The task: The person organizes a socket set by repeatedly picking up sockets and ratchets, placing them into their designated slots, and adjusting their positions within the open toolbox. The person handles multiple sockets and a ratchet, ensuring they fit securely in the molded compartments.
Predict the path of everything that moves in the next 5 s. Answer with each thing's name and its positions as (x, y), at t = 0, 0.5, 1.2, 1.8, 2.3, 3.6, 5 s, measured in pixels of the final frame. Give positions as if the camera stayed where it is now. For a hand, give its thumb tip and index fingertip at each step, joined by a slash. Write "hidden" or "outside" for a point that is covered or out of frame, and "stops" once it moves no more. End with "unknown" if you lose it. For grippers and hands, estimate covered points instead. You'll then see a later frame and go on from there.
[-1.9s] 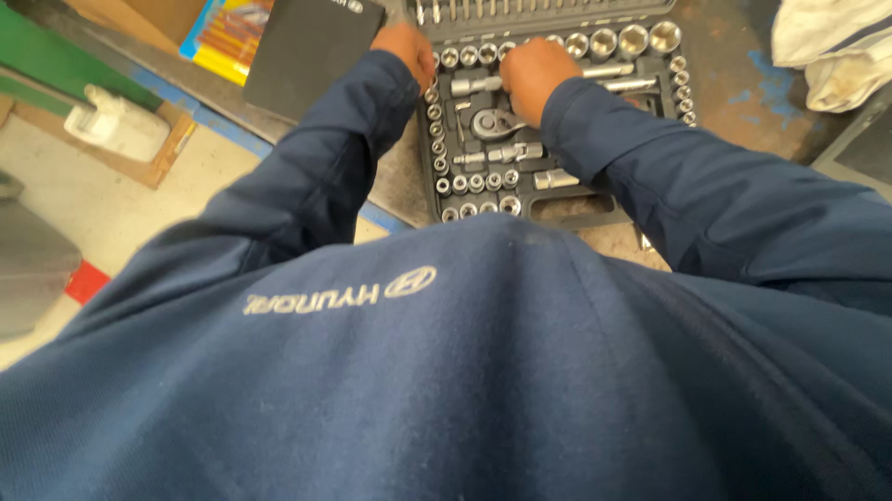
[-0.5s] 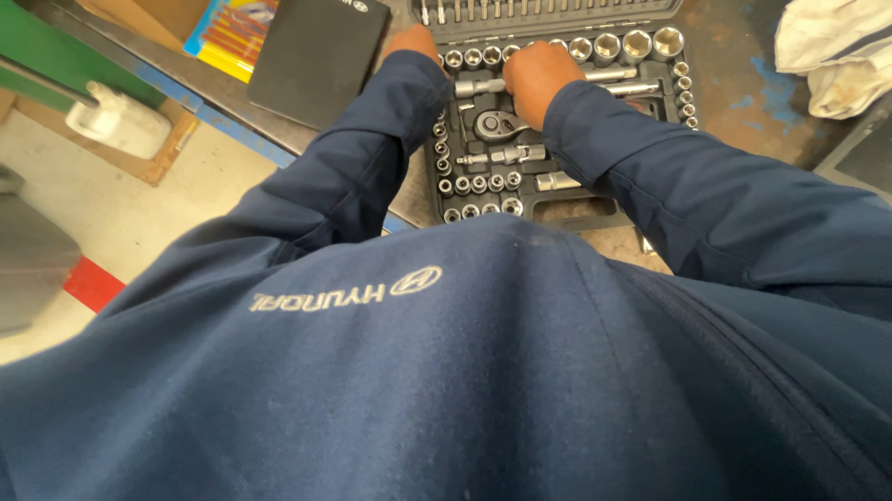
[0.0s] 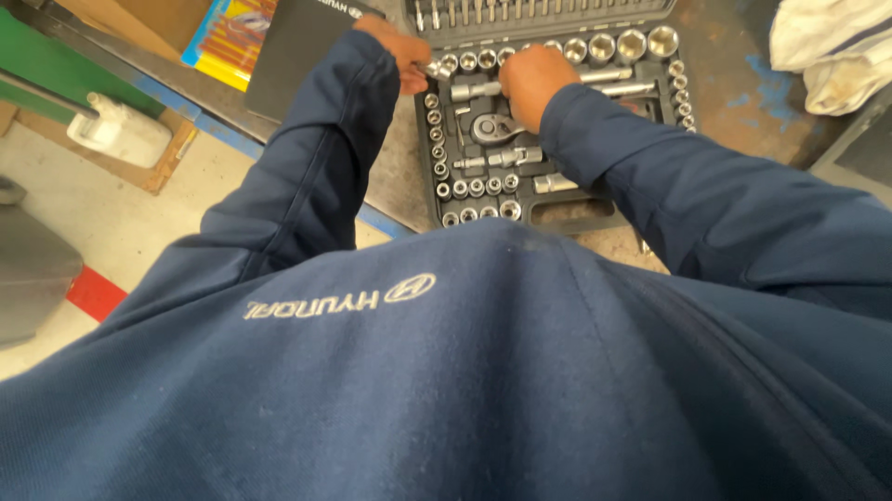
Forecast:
left hand: (427, 66)/(424, 54) (434, 54)/(444, 67) (448, 63)/(441, 74) (431, 72)/(427, 54) (426, 85)/(433, 66) (422, 78)/(418, 77) (437, 112)/(434, 104)

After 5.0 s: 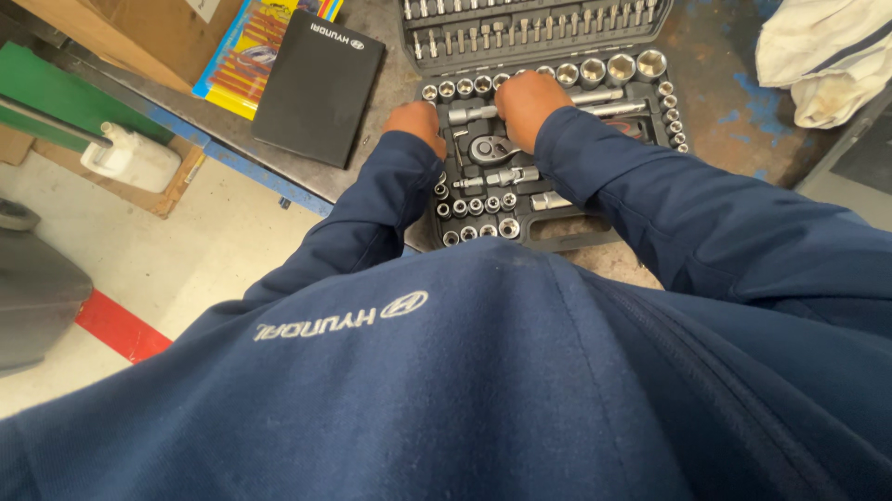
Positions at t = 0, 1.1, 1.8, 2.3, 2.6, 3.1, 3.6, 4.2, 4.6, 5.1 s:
left hand: (434, 136)/(431, 128) (426, 155)/(440, 144) (432, 152)/(443, 142) (450, 185)/(440, 177) (447, 167)/(443, 158) (448, 168)/(447, 152) (444, 188)/(449, 171) (454, 194)/(450, 185) (448, 209)/(450, 199) (442, 220)/(456, 197)
right hand: (518, 117)/(508, 118) (519, 114)/(511, 114) (521, 111)/(516, 111) (522, 134)/(517, 134) (519, 121)/(514, 122) stops

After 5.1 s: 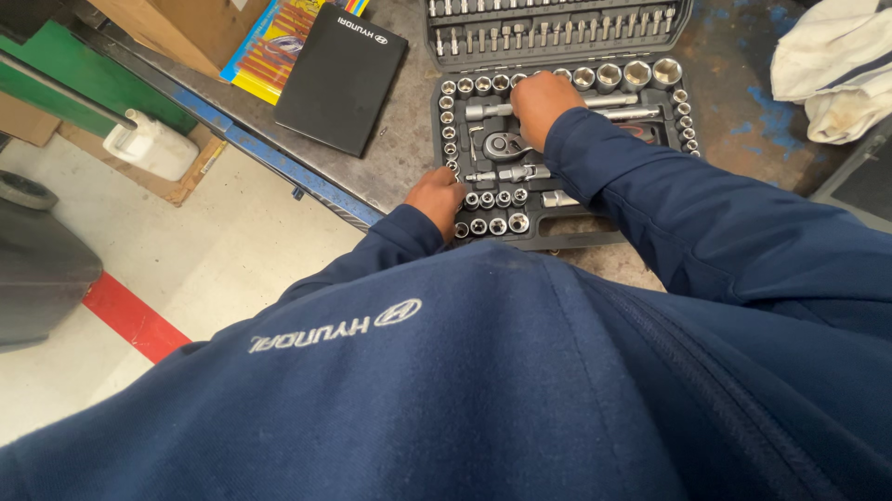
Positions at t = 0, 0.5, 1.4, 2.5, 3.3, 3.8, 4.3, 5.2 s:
left hand: (449, 216)/(464, 194) (460, 213)/(463, 195) (460, 197)/(460, 194) (469, 131)/(471, 112) (493, 130)/(493, 119) (497, 145)/(496, 119) (446, 107)/(459, 99) (466, 133)/(465, 120)
right hand: (532, 116)/(527, 116) (532, 116)/(526, 117) (533, 118)/(526, 119) (529, 125)/(520, 124) (520, 123)/(521, 116) (519, 143)/(509, 105) (520, 139)/(522, 109) (516, 147)/(517, 121)

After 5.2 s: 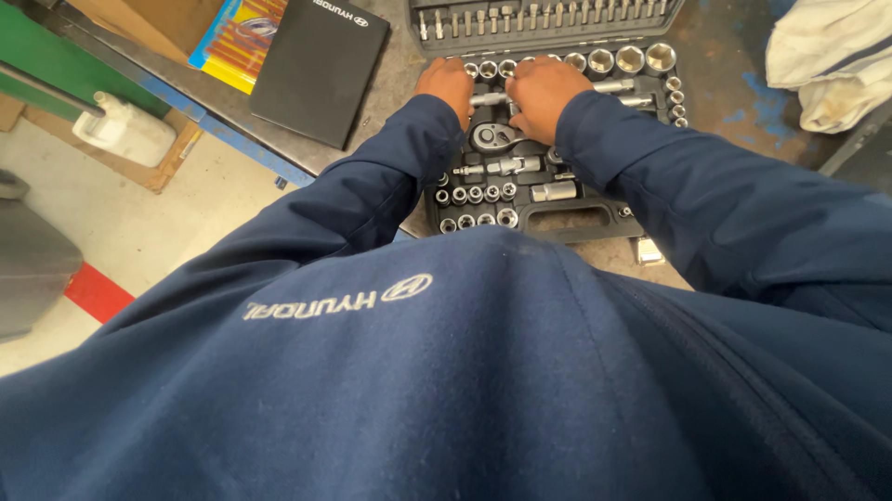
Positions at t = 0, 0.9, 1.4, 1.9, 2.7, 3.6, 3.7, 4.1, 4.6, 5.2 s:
slim chrome socket: (513, 103) (512, 99) (502, 103) hidden hidden (506, 92) (503, 92) (497, 95) (501, 84) (505, 92)
left hand: (464, 109)/(463, 96) (476, 106)/(477, 102) (474, 104)/(476, 100) (499, 119)/(491, 91) (481, 111)/(485, 89) (465, 94)/(462, 84) (465, 96)/(462, 86) (489, 107)/(483, 92) (503, 104)/(498, 83) (501, 109)/(490, 91)
right hand: (516, 123)/(517, 95) (520, 122)/(519, 94) (508, 117)/(505, 91) (592, 91)/(587, 81) (598, 103)/(594, 85) (508, 105)/(505, 82) (506, 108)/(508, 86) (510, 103)/(516, 97) stops

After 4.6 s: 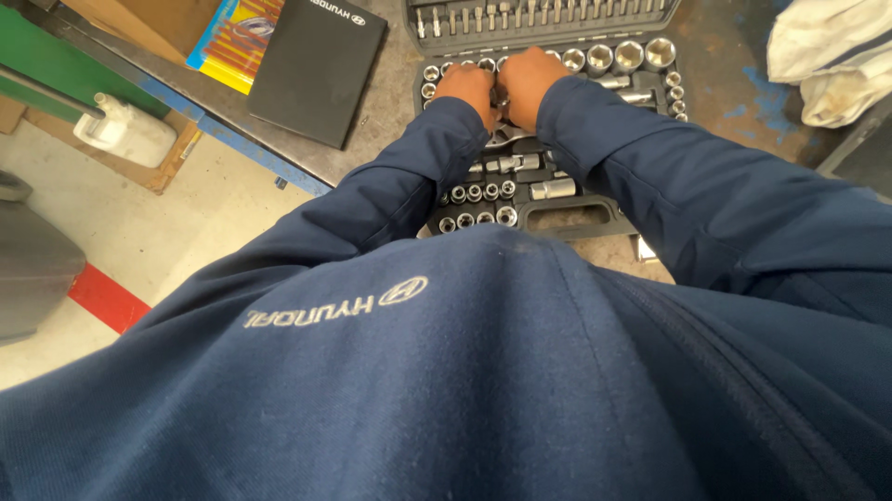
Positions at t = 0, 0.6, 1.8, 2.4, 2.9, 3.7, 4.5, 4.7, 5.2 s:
slim chrome socket: (496, 95) (501, 102) (501, 105) (503, 100) (501, 103) (504, 104) (504, 98) (504, 97) (503, 131)
left hand: (498, 114)/(493, 94) (496, 119)/(486, 101) (458, 111)/(455, 92) (458, 102)/(460, 87) (449, 76)/(449, 61) (447, 66)/(449, 48) (451, 73)/(454, 51) (451, 75)/(455, 54) (472, 115)/(472, 103)
right hand: (511, 109)/(505, 97) (512, 113)/(507, 102) (506, 124)/(503, 89) (507, 116)/(506, 92) (508, 116)/(507, 92) (511, 114)/(508, 89) (511, 113)/(508, 86) (511, 111)/(508, 85) (511, 140)/(510, 123)

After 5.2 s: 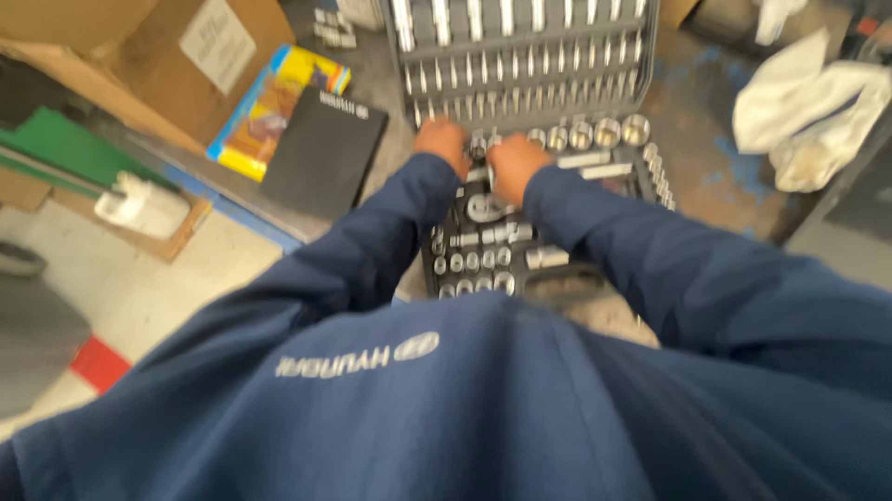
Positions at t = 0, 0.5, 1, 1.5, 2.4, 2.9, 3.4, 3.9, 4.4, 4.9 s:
slim chrome socket: (492, 174) (489, 159) (488, 150) (489, 154) (488, 152) (491, 145) stops
left hand: (463, 159)/(463, 148) (470, 138)/(459, 114) (470, 135)/(482, 109) (471, 139)/(469, 116) (472, 136)/(469, 117) (473, 116)/(472, 83) (447, 81)/(449, 71) (445, 71)/(481, 73) (455, 91)/(483, 100) (447, 93)/(468, 99)
right hand: (500, 182)/(498, 166) (499, 165)/(494, 153) (495, 163)/(494, 145) (494, 172)/(492, 150) (493, 169)/(489, 144) (496, 159)/(496, 136) (498, 160)/(500, 136) (497, 161)/(504, 144) (497, 162)/(501, 142) (495, 159)/(493, 135)

